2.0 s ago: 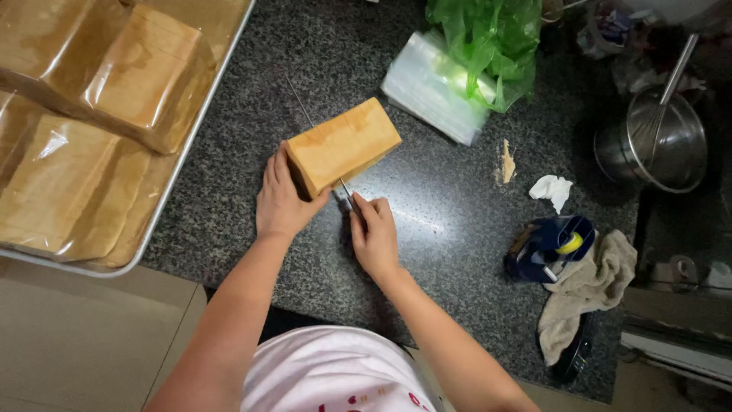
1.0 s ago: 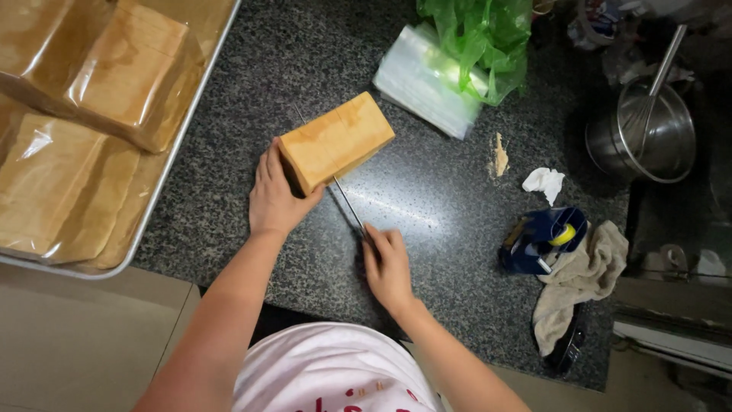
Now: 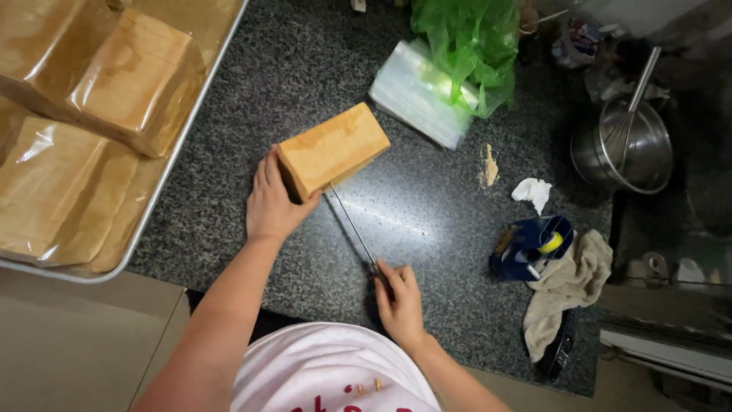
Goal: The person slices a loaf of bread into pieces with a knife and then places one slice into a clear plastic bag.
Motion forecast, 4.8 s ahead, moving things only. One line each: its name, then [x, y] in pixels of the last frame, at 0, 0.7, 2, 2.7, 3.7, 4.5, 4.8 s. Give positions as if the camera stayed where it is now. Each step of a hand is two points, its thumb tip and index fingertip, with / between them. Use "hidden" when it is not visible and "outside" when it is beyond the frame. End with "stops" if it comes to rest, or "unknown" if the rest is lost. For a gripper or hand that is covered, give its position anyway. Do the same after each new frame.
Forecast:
long bread knife: [352, 224] [349, 220] [326, 174] [321, 170] [338, 199] [338, 206] [328, 187]
right hand: [378, 282]/[380, 263] [375, 275]/[376, 256] [350, 232]/[351, 213] [347, 229]/[349, 209] [365, 257]/[362, 236] [365, 262]/[363, 242] [355, 242]/[352, 222]

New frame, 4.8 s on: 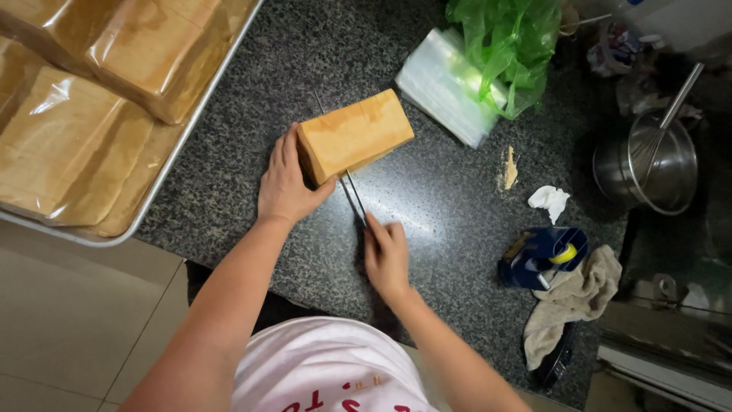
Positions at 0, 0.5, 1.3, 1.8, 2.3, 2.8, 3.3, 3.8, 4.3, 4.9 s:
long bread knife: [348, 175] [357, 197] [358, 198] [338, 150] [346, 173] [355, 192] [333, 139] [350, 184] [348, 183] [336, 142]
right hand: [368, 235]/[368, 214] [379, 263]/[380, 242] [378, 260]/[379, 240] [356, 209]/[358, 189] [366, 233]/[366, 213] [375, 255]/[376, 236] [353, 199]/[352, 178] [373, 246]/[373, 226] [369, 244]/[369, 223] [356, 207]/[356, 188]

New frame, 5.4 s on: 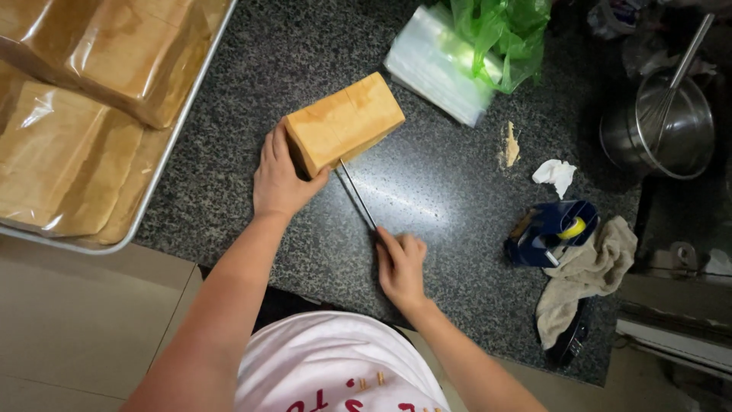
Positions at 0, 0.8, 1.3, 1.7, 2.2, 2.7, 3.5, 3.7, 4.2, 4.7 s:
long bread knife: [356, 190] [356, 191] [345, 168] [342, 168] [355, 189] [325, 146] [326, 146] [351, 189] [322, 141] [327, 147]
right hand: [379, 249]/[380, 229] [383, 249]/[381, 229] [372, 228]/[368, 207] [367, 226]/[365, 205] [382, 251]/[379, 231] [353, 201]/[348, 180] [355, 204]/[350, 184] [378, 244]/[373, 223] [349, 196]/[344, 176] [354, 203]/[348, 183]

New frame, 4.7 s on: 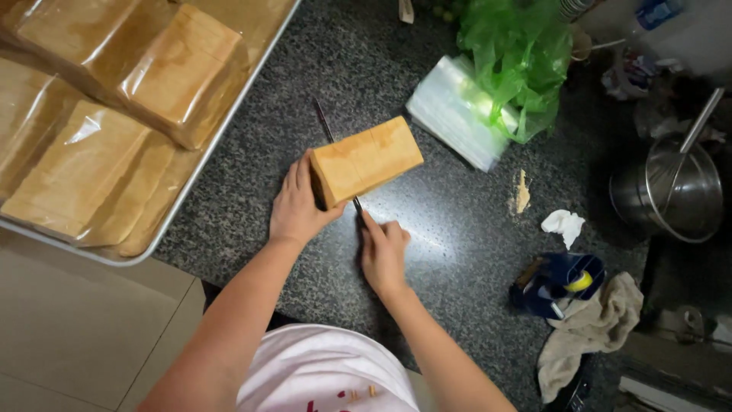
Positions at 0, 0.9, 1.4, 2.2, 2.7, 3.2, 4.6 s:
long bread knife: [348, 179] [376, 184] [447, 232] [379, 217] [389, 237] [362, 187] [373, 236]
left hand: [345, 204]/[305, 149] [351, 208]/[303, 144] [356, 208]/[333, 144] [360, 209]/[340, 150] [358, 209]/[338, 149] [356, 206]/[336, 148] [339, 215]/[310, 155]
right hand: [367, 235]/[363, 215] [394, 258]/[396, 237] [442, 293]/[451, 277] [399, 280]/[400, 261] [415, 307]/[416, 284] [384, 244]/[383, 227] [393, 308]/[398, 283]

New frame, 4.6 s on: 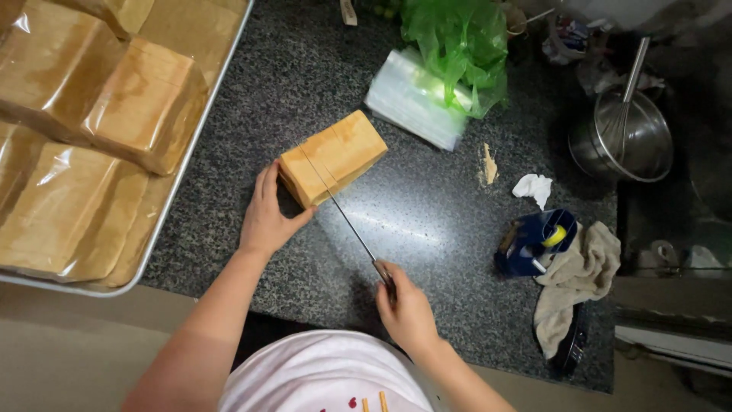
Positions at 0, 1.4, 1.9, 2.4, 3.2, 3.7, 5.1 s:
long bread knife: [349, 223] [327, 195] [308, 166] [345, 224] [345, 228] [311, 170] [328, 202]
right hand: [380, 287]/[381, 264] [358, 254]/[359, 232] [337, 222]/[337, 198] [376, 283]/[376, 260] [376, 285]/[373, 263] [340, 230]/[341, 211] [357, 258]/[355, 239]

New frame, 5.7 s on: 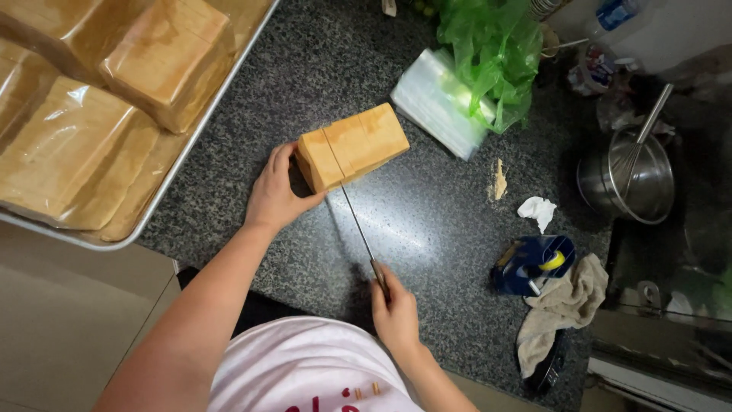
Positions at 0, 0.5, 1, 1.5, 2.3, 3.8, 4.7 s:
long bread knife: [357, 222] [331, 150] [353, 213] [342, 188] [342, 186] [332, 154] [339, 179]
right hand: [374, 282]/[374, 263] [348, 210]/[349, 194] [372, 273]/[372, 254] [362, 247]/[362, 229] [363, 247]/[362, 229] [349, 219]/[350, 202] [357, 237]/[357, 222]

